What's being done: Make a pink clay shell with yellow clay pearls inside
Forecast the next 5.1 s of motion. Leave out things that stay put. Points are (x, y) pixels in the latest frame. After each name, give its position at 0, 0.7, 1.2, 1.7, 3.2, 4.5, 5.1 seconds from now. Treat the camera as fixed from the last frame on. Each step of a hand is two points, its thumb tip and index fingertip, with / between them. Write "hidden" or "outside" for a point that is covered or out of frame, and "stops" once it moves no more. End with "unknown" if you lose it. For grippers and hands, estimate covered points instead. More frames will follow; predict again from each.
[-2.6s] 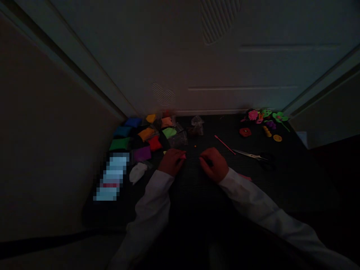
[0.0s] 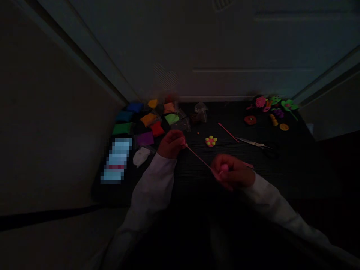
pink clay piece shaped into a disc: (224, 170) (222, 158) (218, 157) (224, 156) (224, 152) (235, 154) (235, 148)
teardrop-shaped pink clay scrap: (183, 143) (191, 151) (176, 137) (193, 140) (173, 139) (182, 141) (182, 141)
left hand: (180, 135)/(184, 132) (194, 151)/(191, 147) (176, 139)/(176, 133) (193, 143)/(193, 137) (173, 141)/(169, 138) (175, 142)/(172, 132) (173, 139)/(171, 133)
right hand: (217, 175)/(214, 172) (213, 157)/(213, 159) (218, 157)/(212, 155) (221, 151)/(214, 148) (227, 149)/(219, 147) (237, 141)/(229, 155) (237, 140)/(232, 137)

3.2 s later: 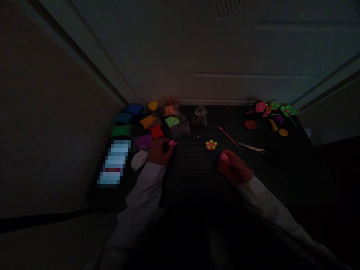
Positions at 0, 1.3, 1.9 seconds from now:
pink clay piece shaped into a disc: (224, 157) (234, 159) (235, 152)
teardrop-shaped pink clay scrap: (172, 143) (181, 144) (181, 144)
right hand: (226, 154)/(218, 152) (237, 146)/(229, 160) (237, 145)/(231, 141)

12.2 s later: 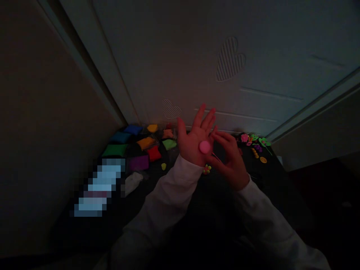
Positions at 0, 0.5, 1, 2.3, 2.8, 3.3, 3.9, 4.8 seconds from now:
pink clay piece shaped into a disc: (205, 147) (211, 165) (207, 167) hidden hidden hidden hidden hidden
left hand: (179, 117)/(204, 105) (182, 132)/(195, 130) (179, 148)/(189, 145) (163, 173)/(165, 167) (153, 172)/(157, 167) unknown
right hand: (208, 156)/(211, 135) (211, 169)/(211, 159) (206, 168)/(205, 161) (200, 199)/(200, 181) (176, 216)/(169, 191) (180, 219)/(173, 188) (176, 210)/(170, 187) (181, 210)/(173, 186)

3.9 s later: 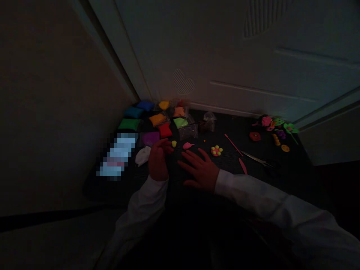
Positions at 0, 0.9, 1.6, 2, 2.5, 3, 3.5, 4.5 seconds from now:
left hand: (161, 146)/(167, 140) (158, 147)/(164, 140) (157, 147)/(165, 142) (158, 147)/(166, 142) (161, 146)/(168, 142) (161, 146)/(168, 142) (165, 147)/(169, 142) (179, 150)/(177, 145)
right hand: (185, 183)/(179, 162) (189, 184)/(182, 161) (192, 194)/(185, 166) (192, 188)/(187, 161) (194, 184)/(189, 160) (194, 197)/(188, 168) (194, 188)/(190, 166) (218, 162)/(221, 143)

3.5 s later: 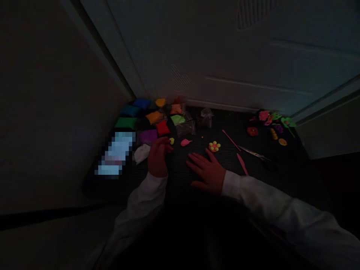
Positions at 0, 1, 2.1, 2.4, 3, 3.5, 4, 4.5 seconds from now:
pink clay piece shaped into a disc: hidden (208, 172) (208, 172) (208, 172) (208, 172) (207, 171) (217, 163) (211, 152)
pink clay shell base with yellow pearls: (214, 146) (214, 146) (209, 153) (205, 153) (199, 148) (195, 145) (199, 149) (200, 151)
left hand: (163, 143)/(167, 138) (176, 146)/(175, 141) (197, 151)/(204, 147) (197, 153)/(200, 147) (194, 146)/(196, 142) (187, 144)/(190, 140) (194, 148)/(196, 142) (194, 147)/(199, 145)
right hand: (193, 182)/(188, 161) (216, 157)/(219, 138) (208, 161)/(216, 135) (204, 162)/(210, 137) (211, 158)/(211, 140) (209, 176)/(207, 168) (218, 165)/(216, 158) (214, 153)/(214, 148)

